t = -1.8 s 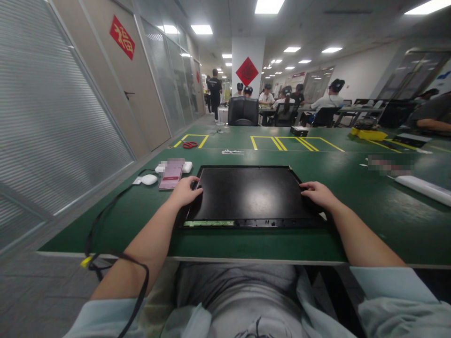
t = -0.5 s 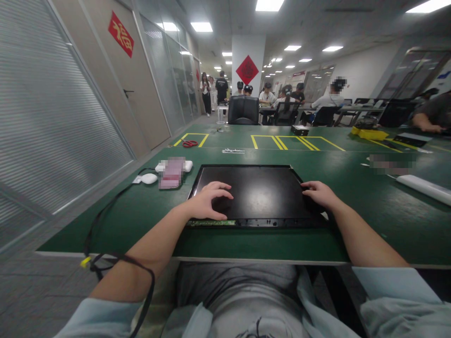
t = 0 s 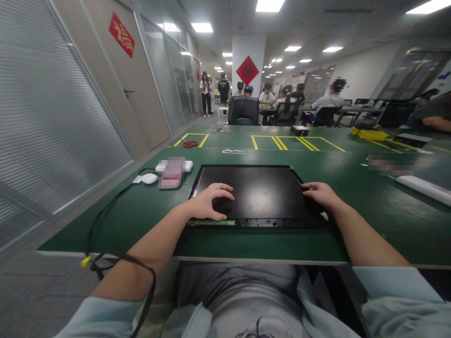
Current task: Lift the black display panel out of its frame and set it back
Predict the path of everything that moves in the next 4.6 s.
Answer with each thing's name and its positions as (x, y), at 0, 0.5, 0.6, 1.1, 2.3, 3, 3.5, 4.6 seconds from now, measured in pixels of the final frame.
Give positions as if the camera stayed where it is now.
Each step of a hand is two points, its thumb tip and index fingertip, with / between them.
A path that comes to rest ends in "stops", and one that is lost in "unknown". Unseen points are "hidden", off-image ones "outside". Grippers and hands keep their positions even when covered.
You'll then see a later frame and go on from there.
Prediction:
left hand: (223, 218)/(233, 201) (224, 210)/(229, 199) (222, 196)/(223, 191) (203, 189)/(203, 181) (197, 177)/(194, 170) (203, 173)/(204, 174) (198, 170)/(202, 176) (209, 179)/(205, 176)

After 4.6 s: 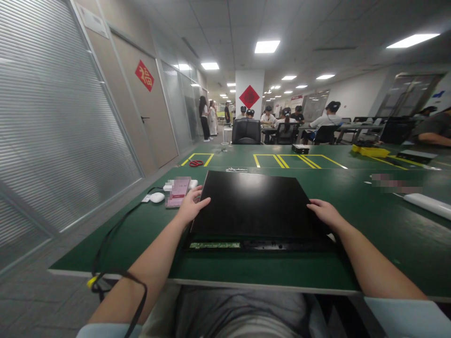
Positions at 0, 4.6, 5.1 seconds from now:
black display panel: (256, 203) (294, 185) (280, 189)
left hand: (212, 199)/(209, 195) (206, 206)/(207, 203) (203, 196)/(202, 193)
right hand: (307, 205)/(303, 203) (316, 200)/(317, 194) (324, 194)/(326, 189)

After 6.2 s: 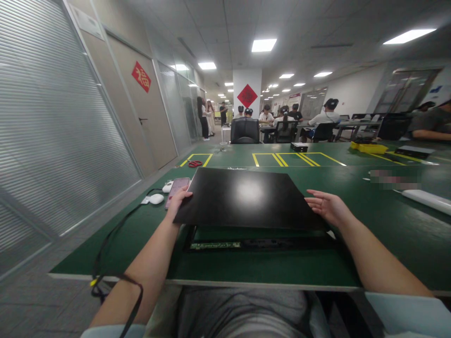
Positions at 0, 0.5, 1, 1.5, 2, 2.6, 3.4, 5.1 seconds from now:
black display panel: (245, 195) (244, 197) (246, 200) (249, 201) (249, 203) (249, 202) (251, 202) (252, 205)
left hand: (191, 193)/(195, 185) (192, 195)/(190, 188) (194, 196)/(192, 191) (198, 198)/(197, 193) (200, 199)/(198, 194) (202, 199)/(200, 194) (203, 200)/(200, 194) (205, 203)/(204, 198)
right hand: (312, 197)/(307, 191) (310, 198)/(310, 194) (311, 198)/(308, 194) (311, 199)/(310, 196) (312, 200)/(311, 197) (312, 198)/(311, 197) (312, 197)/(312, 196) (316, 195)/(312, 200)

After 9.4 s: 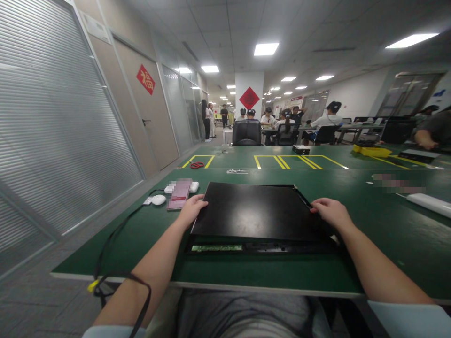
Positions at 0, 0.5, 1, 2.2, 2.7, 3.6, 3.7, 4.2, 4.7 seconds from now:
left hand: (209, 204)/(209, 197) (208, 201)/(206, 196) (208, 209)/(207, 206) (211, 209)/(207, 207) (211, 209)/(207, 208) (208, 208)/(206, 201) (206, 207)/(204, 200) (204, 210)/(203, 195) (203, 208)/(205, 195)

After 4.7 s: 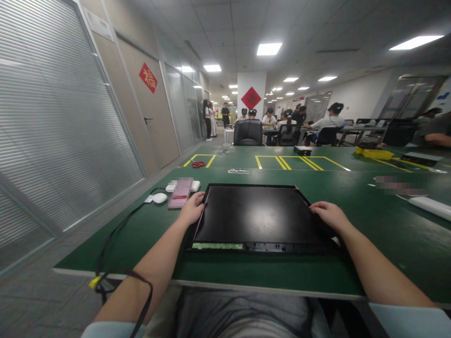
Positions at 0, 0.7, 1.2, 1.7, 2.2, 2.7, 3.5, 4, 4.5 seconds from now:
black display panel: (256, 211) (256, 209) (255, 208) (256, 207) (257, 208) (257, 204) (263, 198) (299, 191) (336, 184)
left hand: (204, 207)/(206, 194) (204, 200)/(202, 191) (204, 199)/(200, 189) (206, 195)/(205, 193) (213, 199)/(210, 195) (211, 197)/(209, 191) (206, 190)/(206, 188) (210, 196)/(210, 194) (211, 198)/(211, 195)
right hand: (313, 209)/(310, 211) (313, 210)/(309, 210) (314, 210)/(309, 211) (313, 210)/(309, 211) (312, 210)/(309, 210) (313, 208)/(311, 206) (323, 193)/(313, 194) unknown

